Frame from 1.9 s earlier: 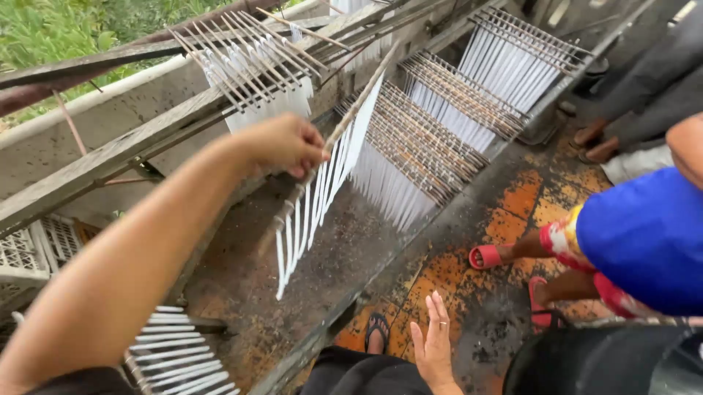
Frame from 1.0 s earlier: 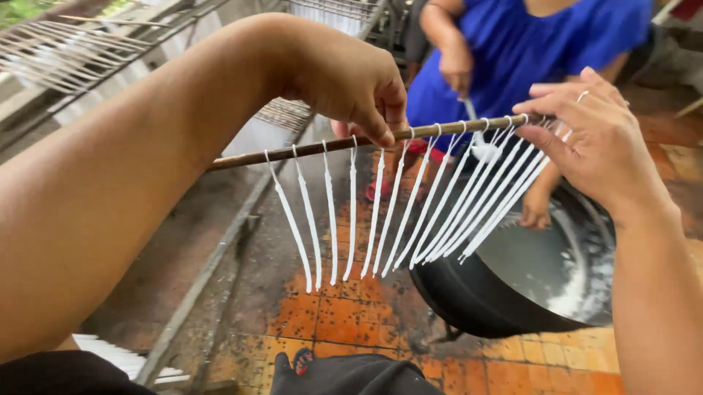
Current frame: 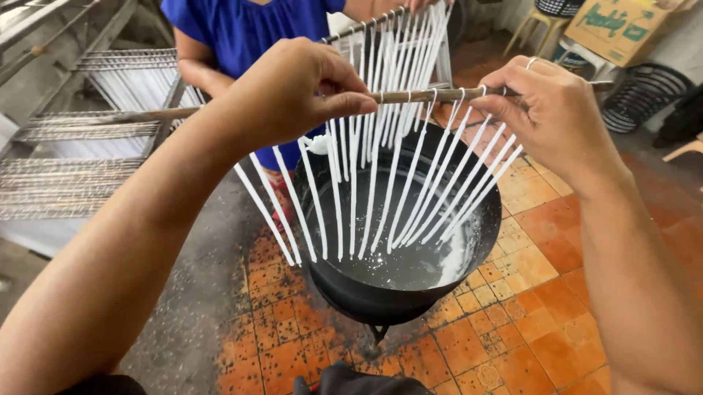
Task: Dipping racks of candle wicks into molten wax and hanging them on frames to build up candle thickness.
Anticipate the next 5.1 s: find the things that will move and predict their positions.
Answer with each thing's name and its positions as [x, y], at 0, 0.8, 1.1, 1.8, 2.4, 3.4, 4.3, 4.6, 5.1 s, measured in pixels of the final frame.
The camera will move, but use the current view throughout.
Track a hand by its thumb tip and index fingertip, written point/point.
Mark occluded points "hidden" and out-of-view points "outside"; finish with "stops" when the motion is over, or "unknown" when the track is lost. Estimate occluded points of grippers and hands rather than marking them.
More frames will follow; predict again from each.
wooden rod with hanging white candle wicks: [373, 132] [436, 101] [445, 116] [445, 141] [439, 140] [421, 155] [415, 165] [418, 168] [423, 177]
left hand: [375, 111]/[370, 106] [429, 84]/[421, 83] [437, 104]/[432, 102] [444, 135]/[434, 134] [433, 137]/[425, 136] [417, 151]/[411, 150] [414, 158]/[408, 155] [416, 157]/[408, 146] [439, 169]/[431, 159]
right hand: [477, 106]/[485, 93] [576, 72]/[612, 48] [490, 152]/[491, 150] [453, 211]/[452, 214] [451, 213]/[448, 208] [456, 141]/[451, 133] [467, 147]/[466, 142] [467, 151]/[466, 148] [471, 156]/[471, 153]

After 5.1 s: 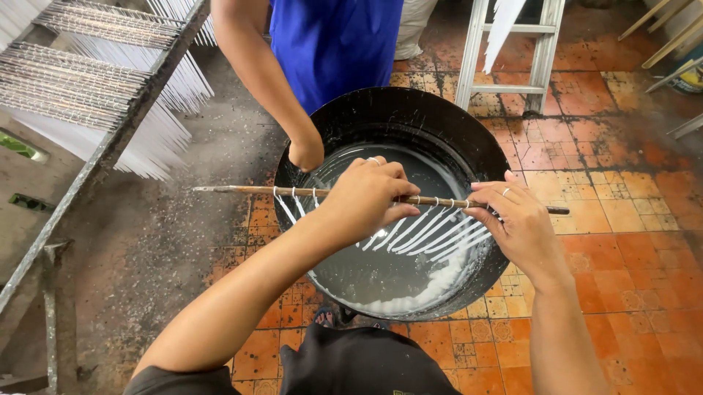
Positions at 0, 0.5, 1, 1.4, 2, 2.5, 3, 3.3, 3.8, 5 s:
wooden rod with hanging white candle wicks: [393, 214] [383, 215] [381, 216] [394, 223] [398, 223] [402, 221] [403, 225] [395, 214] [383, 164] [377, 242]
left hand: [415, 211]/[412, 193] [339, 196]/[338, 185] [355, 212]/[356, 182] [389, 214]/[384, 207] [392, 217]/[377, 218] [395, 220]/[386, 216] [393, 222]/[388, 219] [389, 209]/[385, 208] [377, 161]/[373, 163] [364, 253]/[370, 253]
right hand: [465, 208]/[469, 202] [470, 217]/[472, 205] [474, 217]/[475, 208] [465, 217]/[469, 209] [490, 230]/[488, 211] [495, 223]/[496, 214] [502, 223]/[525, 196] [443, 274]/[444, 267] [419, 278]/[422, 268] [421, 268]/[425, 264]

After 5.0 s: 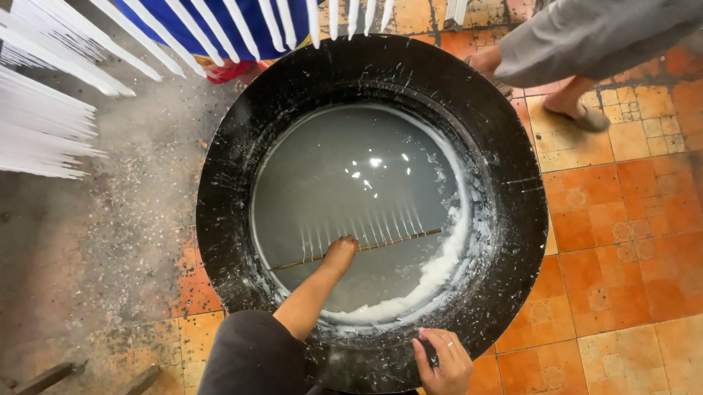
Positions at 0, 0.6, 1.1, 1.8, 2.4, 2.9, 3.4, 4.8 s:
wooden rod with hanging white candle wicks: [358, 237] [375, 242] [376, 290] outside outside outside outside outside
left hand: [344, 253]/[351, 251] [365, 258]/[360, 252] [381, 284]/[375, 276] outside outside outside outside outside
right hand: [415, 339]/[420, 332] [415, 355]/[418, 341] [459, 302]/[465, 277] outside outside outside outside outside

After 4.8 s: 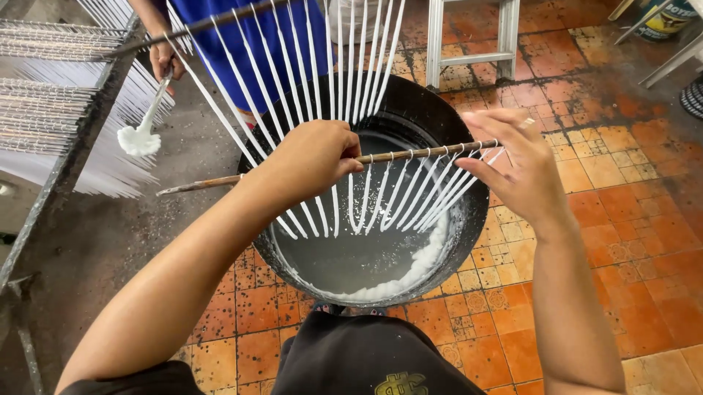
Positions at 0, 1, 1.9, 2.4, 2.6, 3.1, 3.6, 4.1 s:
wooden rod with hanging white candle wicks: [369, 181] [352, 191] [352, 152] [351, 180] [352, 181] [350, 185] [347, 187] [350, 208]
left hand: [360, 168]/[352, 165] [345, 194]/[342, 194] [345, 135]/[334, 132] [342, 168]/[333, 162] [345, 167]/[334, 164] [339, 170]/[341, 163] [335, 177]/[327, 170] [339, 206]/[333, 199]
right hand: [456, 162]/[465, 119] [388, 257]/[391, 250] [478, 125]/[487, 112] [446, 153]/[441, 140] [446, 161]/[441, 148] [466, 160]/[461, 146] [503, 150]/[515, 125] [372, 275]/[374, 272]

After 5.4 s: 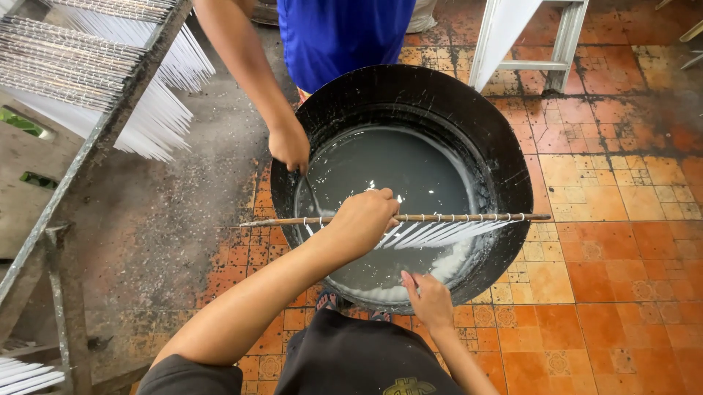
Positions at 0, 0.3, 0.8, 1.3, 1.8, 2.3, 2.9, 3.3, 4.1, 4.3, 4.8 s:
wooden rod with hanging white candle wicks: [400, 225] [398, 205] [390, 135] [387, 193] [384, 215] [392, 216] [398, 209] [415, 215] [437, 185] [449, 185] [471, 193]
left hand: [394, 223]/[386, 220] [394, 198]/[385, 193] [387, 137]/[379, 138] [375, 207]/[374, 206] [369, 227]/[373, 224] [383, 232]/[381, 228] [392, 208]/[388, 210] [410, 206]/[405, 203] [458, 157]/[452, 145] [474, 155]/[461, 142] [484, 164]/[471, 153]
right hand: [404, 277]/[410, 292] [405, 279]/[407, 292] [406, 271]/[411, 282] [406, 259]/[411, 269] [405, 256]/[409, 267] [404, 262]/[414, 274] [404, 281]/[409, 298] [455, 218]/[458, 202] [534, 162]/[544, 142] [538, 156]/[550, 141] [495, 218]/[492, 200]

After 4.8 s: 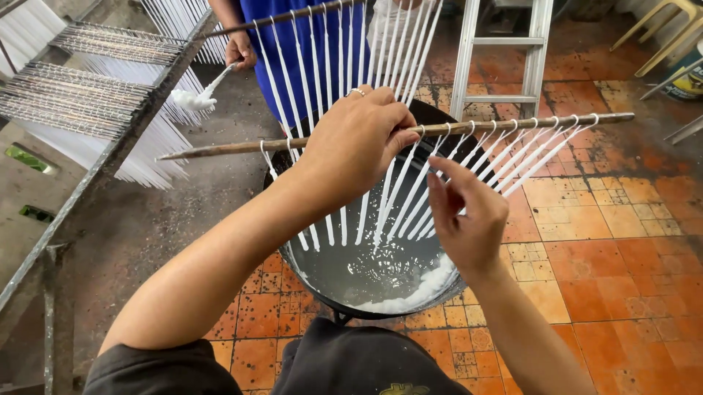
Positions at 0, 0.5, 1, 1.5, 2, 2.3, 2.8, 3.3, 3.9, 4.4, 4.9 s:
wooden rod with hanging white candle wicks: [412, 162] [413, 167] [415, 170] [417, 168] [414, 168] [406, 171] [393, 179] [383, 177] [377, 180] [376, 185] [380, 187]
left hand: [418, 137]/[410, 132] [414, 145]/[409, 143] [421, 147]/[415, 144] [423, 145]/[415, 143] [417, 146]/[405, 146] [408, 155]/[396, 152] [393, 161]/[380, 161] [383, 162]/[371, 163] [378, 165]/[367, 167] [386, 169]/[376, 167] [377, 176]/[374, 166]
right hand: [431, 179]/[429, 166] [399, 214]/[393, 188] [391, 242]/[382, 216] [385, 250]/[379, 233] [383, 301]/[396, 311] [391, 298]/[417, 305] [414, 284]/[418, 291] [396, 251]/[408, 262] [417, 166]/[420, 148] [421, 168]/[424, 163] [424, 170]/[429, 165]

